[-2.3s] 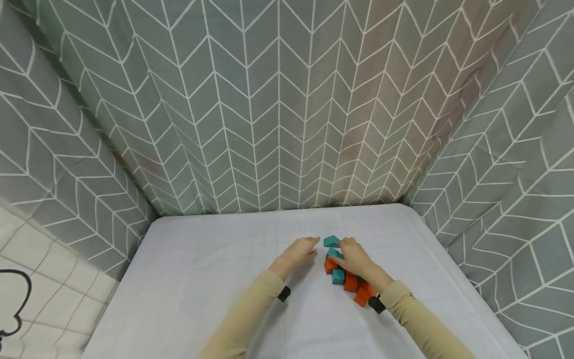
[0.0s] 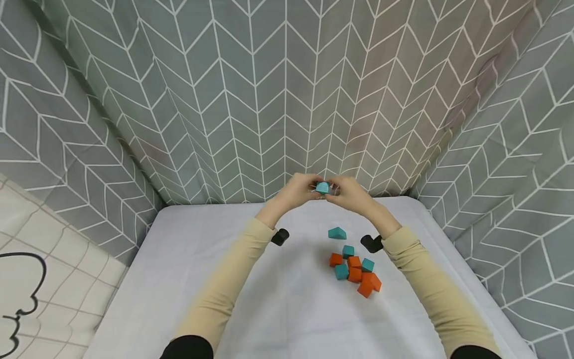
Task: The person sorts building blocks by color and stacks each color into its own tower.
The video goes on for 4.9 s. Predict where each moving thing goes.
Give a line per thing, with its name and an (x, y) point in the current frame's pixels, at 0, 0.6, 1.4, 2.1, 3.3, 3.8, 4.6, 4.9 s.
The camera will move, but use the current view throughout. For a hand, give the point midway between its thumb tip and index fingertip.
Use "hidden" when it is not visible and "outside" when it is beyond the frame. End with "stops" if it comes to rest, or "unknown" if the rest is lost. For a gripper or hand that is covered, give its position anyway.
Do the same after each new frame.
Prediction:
teal cube block: (322, 187) (280, 173) (221, 210) (217, 255) (222, 285) stops
left hand: (323, 190) (281, 174) (220, 212) (215, 260) (220, 289) stops
right hand: (323, 192) (282, 175) (221, 213) (217, 262) (222, 291) stops

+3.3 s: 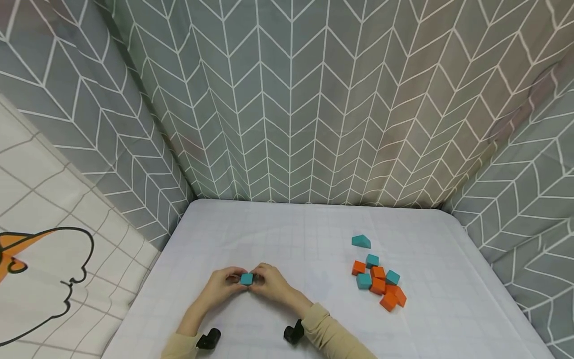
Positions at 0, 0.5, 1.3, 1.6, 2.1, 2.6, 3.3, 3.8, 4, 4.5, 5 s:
right hand: (245, 286) (246, 285) (245, 285) (245, 285) (236, 274) (240, 234) (266, 208) (312, 201) (327, 203) (366, 221) (372, 250)

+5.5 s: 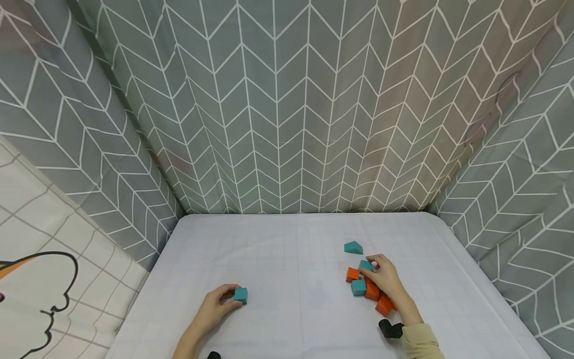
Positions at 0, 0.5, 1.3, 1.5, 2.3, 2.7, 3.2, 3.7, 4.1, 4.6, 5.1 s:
teal cube block: (366, 266) (366, 266) (366, 265) (365, 266) (366, 266) (374, 252) (361, 226) (331, 220) (309, 231) (291, 252) (274, 273)
right hand: (362, 266) (365, 269) (365, 271) (364, 271) (366, 271) (373, 255) (360, 230) (328, 226) (304, 236) (287, 259) (269, 280)

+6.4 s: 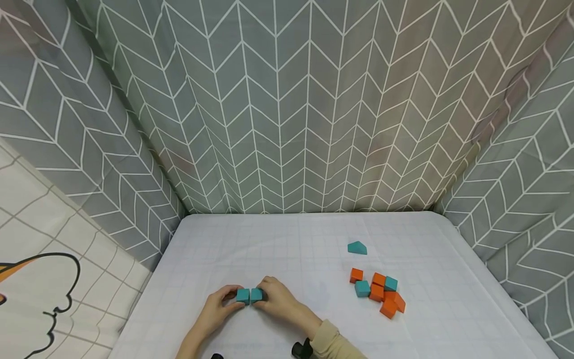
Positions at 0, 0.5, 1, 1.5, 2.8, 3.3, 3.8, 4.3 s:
right hand: (252, 302) (249, 303) (247, 303) (247, 302) (249, 297) (275, 285) (323, 276) (357, 285)

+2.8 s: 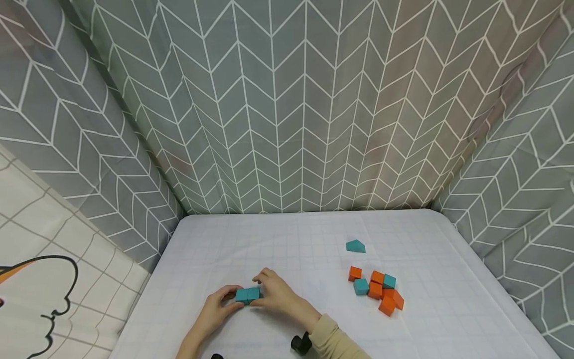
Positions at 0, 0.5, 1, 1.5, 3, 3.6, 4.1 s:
right hand: (248, 297) (274, 284) (322, 274) (356, 283) (356, 295) stops

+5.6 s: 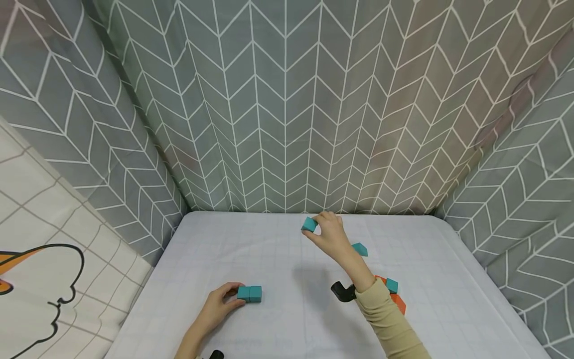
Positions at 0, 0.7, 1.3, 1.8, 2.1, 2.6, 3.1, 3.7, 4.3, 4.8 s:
teal cube block: (309, 225) (268, 247) (248, 277) (245, 287) stops
right hand: (305, 230) (263, 252) (243, 284) (241, 296) stops

